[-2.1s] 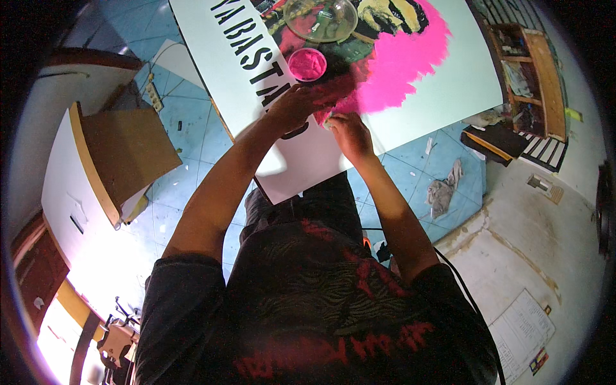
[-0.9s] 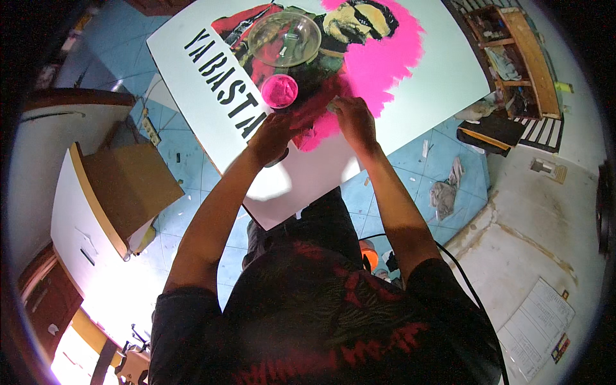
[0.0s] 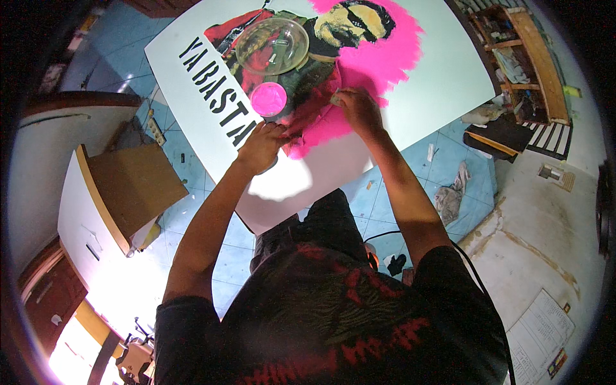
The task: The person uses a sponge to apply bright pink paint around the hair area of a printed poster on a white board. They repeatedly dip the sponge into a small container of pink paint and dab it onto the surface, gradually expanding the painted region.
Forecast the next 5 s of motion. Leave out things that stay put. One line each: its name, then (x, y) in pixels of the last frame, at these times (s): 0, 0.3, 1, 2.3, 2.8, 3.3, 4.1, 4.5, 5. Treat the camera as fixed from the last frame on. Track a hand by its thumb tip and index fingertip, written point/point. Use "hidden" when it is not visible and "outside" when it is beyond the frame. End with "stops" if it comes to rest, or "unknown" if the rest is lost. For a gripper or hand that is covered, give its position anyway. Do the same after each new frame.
green sponge with pink paint: (336, 99) (332, 108) (304, 139) (319, 138) (310, 142) (293, 147) (331, 130) (321, 118) (327, 118)
right hand: (337, 106)/(334, 102) (333, 111)/(333, 105) (306, 142)/(305, 139) (322, 147)/(319, 142) (322, 151)/(314, 148) (303, 160)/(298, 158) (342, 135)/(334, 130) (329, 125)/(324, 123) (333, 126)/(328, 123)

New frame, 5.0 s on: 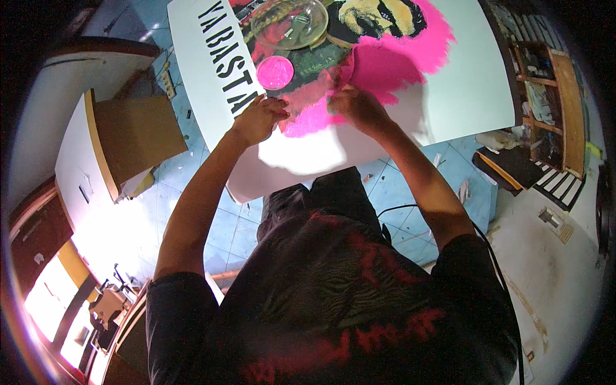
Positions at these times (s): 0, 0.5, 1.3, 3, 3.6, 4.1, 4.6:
green sponge with pink paint: (334, 103) (328, 116) (352, 103) (391, 88) (405, 74) (439, 49) (505, 74)
left hand: (271, 125)/(285, 116) (269, 126)/(285, 116) (272, 123)/(285, 116) (273, 127)/(282, 117) (286, 121)/(283, 115) (275, 115)/(276, 110) (284, 169)/(276, 162)
right hand: (338, 113)/(333, 108) (332, 124)/(332, 122) (362, 109)/(354, 103) (395, 92)/(389, 89) (406, 76)/(402, 69) (441, 48)/(440, 45) (509, 81)/(503, 74)

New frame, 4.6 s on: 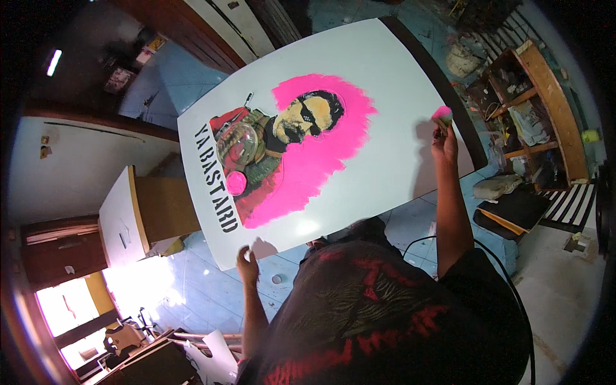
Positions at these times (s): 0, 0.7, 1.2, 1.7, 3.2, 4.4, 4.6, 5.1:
green sponge with pink paint: (442, 116) (332, 104) (288, 124) (238, 135) (203, 265) (210, 300) (211, 300) (210, 288)
small cup of pink paint: (236, 183) (236, 183) (236, 183) (236, 183) (236, 183) (236, 183) (238, 186) (207, 196)
left hand: (251, 252)/(247, 247) (182, 364)/(184, 342) outside (112, 348)/(110, 367) (155, 213)/(156, 200) (244, 196)/(248, 171) (246, 195)/(252, 173) (216, 203)/(221, 177)
right hand: (447, 122)/(441, 118) (343, 113)/(325, 109) (301, 134)/(283, 130) (249, 143)/(235, 141) (204, 272)/(207, 265) (207, 307)/(212, 301) (208, 307)/(213, 301) (208, 297)/(213, 290)

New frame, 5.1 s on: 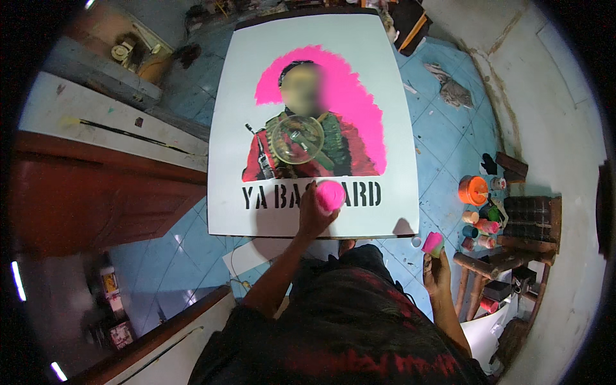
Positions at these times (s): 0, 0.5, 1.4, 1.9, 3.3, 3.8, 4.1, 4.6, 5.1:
green sponge with pink paint: (433, 244) (355, 238) (290, 228) (220, 234) (229, 217) (223, 200) (236, 157) (295, 89) (315, 97)
small cup of pink paint: (330, 196) (233, 259) (171, 238) (144, 197) (213, 91) (264, 78) (292, 78) (299, 86) (297, 80)
left hand: (336, 207)/(314, 179) (251, 267)/(219, 248) (185, 246)/(159, 235) (153, 210)/(143, 187) (217, 106)/(222, 74) (265, 94)/(278, 65) (292, 92)/(306, 66) (296, 100)/(314, 73) (298, 96)/(308, 69)
right hand: (443, 249)/(435, 242) (366, 242)/(359, 237) (295, 228)/(294, 222) (222, 242)/(219, 237) (228, 227)/(231, 218) (217, 206)/(228, 202) (233, 160)/(245, 160) (292, 90)/(302, 91) (315, 95)/(321, 102)

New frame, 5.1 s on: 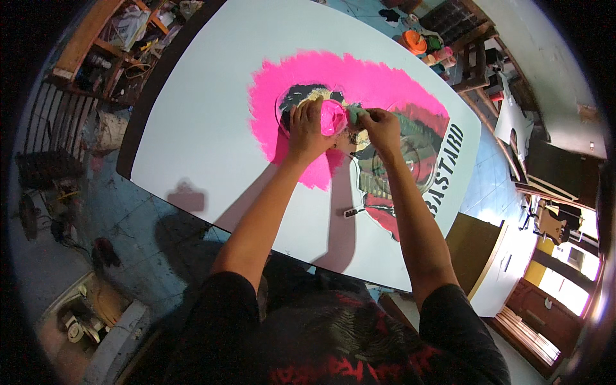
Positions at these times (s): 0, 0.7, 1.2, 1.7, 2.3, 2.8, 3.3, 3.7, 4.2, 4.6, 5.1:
green sponge with pink paint: (353, 115) (349, 115) (349, 119) (368, 126) (407, 180) (381, 175) (367, 171) (357, 164) (363, 173) (345, 157) (360, 173)
small cup of pink paint: (330, 118) (340, 130) (339, 131) (334, 125) (322, 107) stops
left hand: (338, 131)/(320, 96) (345, 145)/(334, 111) (345, 150)/(330, 110) (337, 144)/(315, 100) (323, 123)/(311, 86) (333, 146)/(342, 143) (332, 147)/(338, 149) (335, 145)/(337, 149) (337, 140)/(336, 142) (329, 142)/(338, 142) (331, 145)/(340, 146)
right hand: (358, 113)/(361, 113) (355, 115)/(358, 112) (352, 125)/(353, 119) (377, 124)/(373, 120) (420, 182)/(409, 173) (391, 178)/(388, 173) (377, 172)/(378, 165) (363, 166)/(365, 160) (367, 175)/(372, 167) (346, 161)/(350, 153) (371, 171)/(366, 167)

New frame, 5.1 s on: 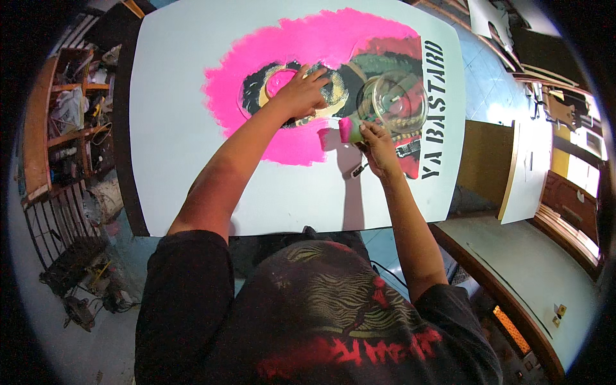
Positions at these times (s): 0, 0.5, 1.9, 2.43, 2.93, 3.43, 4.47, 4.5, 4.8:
green sponge with pink paint: (350, 130) (330, 118) (321, 117) (318, 152) (316, 137) (316, 120) (312, 160) (310, 160) (295, 157)
right hand: (361, 124)/(354, 121) (334, 123)/(333, 115) (327, 121)/(323, 120) (327, 159)/(319, 153) (324, 146)/(317, 142) (321, 126)/(317, 122) (319, 169)/(311, 161) (317, 170)/(309, 163) (305, 170)/(296, 161)

